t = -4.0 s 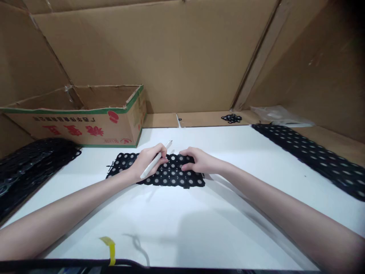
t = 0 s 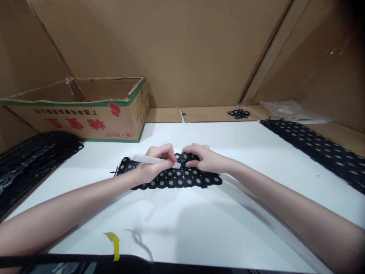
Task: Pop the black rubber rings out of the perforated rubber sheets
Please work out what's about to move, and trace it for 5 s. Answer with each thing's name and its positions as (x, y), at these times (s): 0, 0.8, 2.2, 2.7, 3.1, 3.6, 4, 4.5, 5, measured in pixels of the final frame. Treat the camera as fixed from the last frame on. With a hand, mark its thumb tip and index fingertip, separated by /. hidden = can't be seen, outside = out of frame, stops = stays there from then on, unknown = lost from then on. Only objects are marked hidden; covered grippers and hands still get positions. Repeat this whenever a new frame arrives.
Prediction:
white pen-shaped tool: (156, 161) (147, 156) (148, 161) (148, 164) (148, 168) (152, 168) (150, 165) (148, 165) (147, 166)
left hand: (173, 161)/(172, 162) (163, 155)/(163, 156) (165, 162)/(164, 164) (166, 163)/(164, 166) (166, 164)/(164, 168) (168, 167)/(166, 171) (168, 166)/(166, 168) stops
right hand: (187, 163)/(186, 162) (180, 156)/(177, 159) (180, 163)/(178, 161) (181, 163)/(177, 161) (182, 164)/(177, 161) (181, 163)/(178, 162) (191, 164)/(184, 162) (189, 174)/(184, 163) (192, 176)/(180, 162)

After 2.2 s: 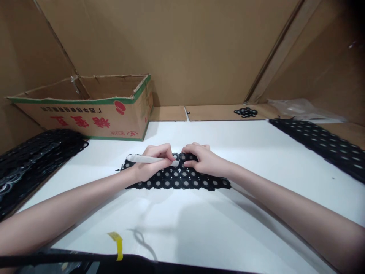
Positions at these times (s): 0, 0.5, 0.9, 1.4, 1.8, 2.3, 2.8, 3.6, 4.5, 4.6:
white pen-shaped tool: (153, 160) (153, 163) (154, 167) (157, 167) (156, 164) (154, 164) (153, 165) (151, 165) (149, 162) (149, 162)
left hand: (171, 161)/(169, 163) (172, 162)/(170, 165) (172, 163)/(170, 167) (174, 166)/(172, 170) (174, 165)/(172, 168) (172, 162)/(171, 166) (172, 163)/(170, 166) (171, 161)/(169, 164) (169, 160)/(167, 163) (169, 160)/(167, 162)
right hand: (186, 162)/(183, 161) (186, 162)/(182, 160) (187, 163)/(182, 160) (186, 162)/(183, 161) (196, 163)/(189, 161) (195, 174)/(190, 163) (198, 176)/(185, 161) (198, 185)/(185, 160) (191, 176)/(183, 161) (193, 172)/(185, 160)

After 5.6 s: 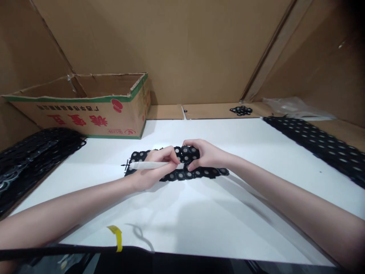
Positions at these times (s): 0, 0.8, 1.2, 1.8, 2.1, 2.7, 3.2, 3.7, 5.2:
white pen-shaped tool: (156, 165) (159, 168) (155, 172) (158, 174) (160, 173) (160, 174) (155, 157) (157, 151) (156, 151)
black perforated rubber sheet: (177, 164) (180, 165) (180, 165) (181, 166) (181, 167) (182, 166) (186, 165) (183, 166) (181, 166)
left hand: (176, 164)/(175, 167) (178, 168)/(176, 170) (176, 172)/(174, 174) (178, 175)/(175, 180) (180, 179)/(176, 180) (179, 181)/(177, 182) (172, 162)/(169, 161) (173, 152)/(172, 152) (174, 153)/(171, 154)
right hand: (188, 169)/(188, 155) (189, 176)/(188, 160) (193, 180)/(187, 162) (194, 181)/(186, 162) (194, 182)/(186, 163) (195, 182)/(188, 164) (200, 178)/(189, 158) (184, 150)/(183, 153) (184, 157)/(184, 154)

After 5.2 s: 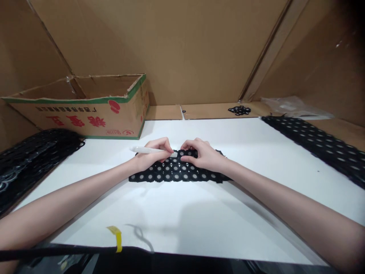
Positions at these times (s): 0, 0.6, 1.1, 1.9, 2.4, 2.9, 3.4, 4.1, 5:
white pen-shaped tool: (153, 151) (154, 159) (156, 159) (153, 166) (154, 168) (156, 169) (154, 172) (158, 170) (151, 152)
left hand: (170, 153)/(168, 154) (171, 159)/(169, 161) (174, 162)/(171, 165) (173, 168)/(170, 170) (174, 170)/(172, 171) (174, 172)/(172, 173) (175, 176)/(171, 178) (177, 181)/(174, 179) (166, 152)/(166, 153)
right hand: (181, 157)/(182, 154) (184, 158)/(183, 155) (185, 158)/(185, 157) (189, 169)/(192, 166) (189, 171)/(194, 165) (187, 177)/(191, 170) (187, 185)/(195, 171) (187, 186)/(191, 172) (180, 152)/(181, 153)

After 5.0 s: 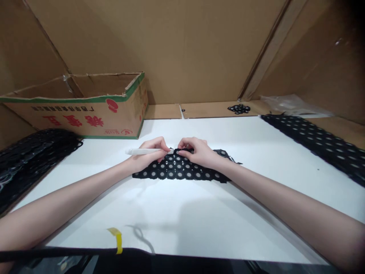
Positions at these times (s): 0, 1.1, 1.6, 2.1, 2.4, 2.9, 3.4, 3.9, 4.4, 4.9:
white pen-shaped tool: (150, 151) (149, 159) (149, 158) (149, 160) (148, 164) (150, 165) (146, 165) (148, 166) (150, 162) (143, 142)
left hand: (166, 152)/(165, 153) (166, 160)/(165, 162) (166, 161)/(166, 163) (166, 160)/(166, 163) (167, 167)/(165, 169) (169, 169)/(167, 173) (167, 167)/(164, 170) (170, 173)/(166, 175) (165, 172)/(165, 170) (158, 149)/(157, 147)
right hand: (180, 152)/(180, 152) (181, 157)/(182, 150) (184, 158)/(182, 151) (181, 168)/(181, 151) (182, 169)/(181, 151) (183, 169)/(181, 153) (182, 177)/(178, 156) (182, 177)/(177, 156) (182, 176)/(178, 157) (175, 147)/(176, 148)

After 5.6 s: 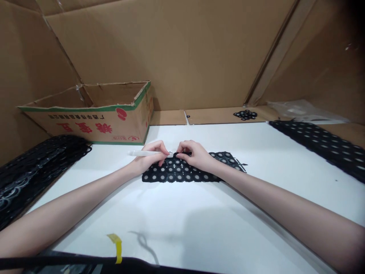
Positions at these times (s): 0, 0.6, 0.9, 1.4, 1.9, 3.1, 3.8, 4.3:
white pen-shaped tool: (150, 154) (153, 155) (152, 154) (151, 162) (152, 160) (149, 170) (151, 170) (150, 174)
left hand: (167, 155)/(165, 155) (170, 152)/(163, 165) (168, 151)/(163, 164) (170, 157)/(164, 171) (172, 157)/(163, 172) (171, 167)/(164, 182) stops
right hand: (178, 156)/(180, 156) (178, 155)/(180, 156) (177, 158)/(178, 156) (182, 160)/(180, 158) (181, 160)/(179, 158) (180, 174)/(177, 162) (181, 174)/(182, 168) (181, 182)/(191, 171)

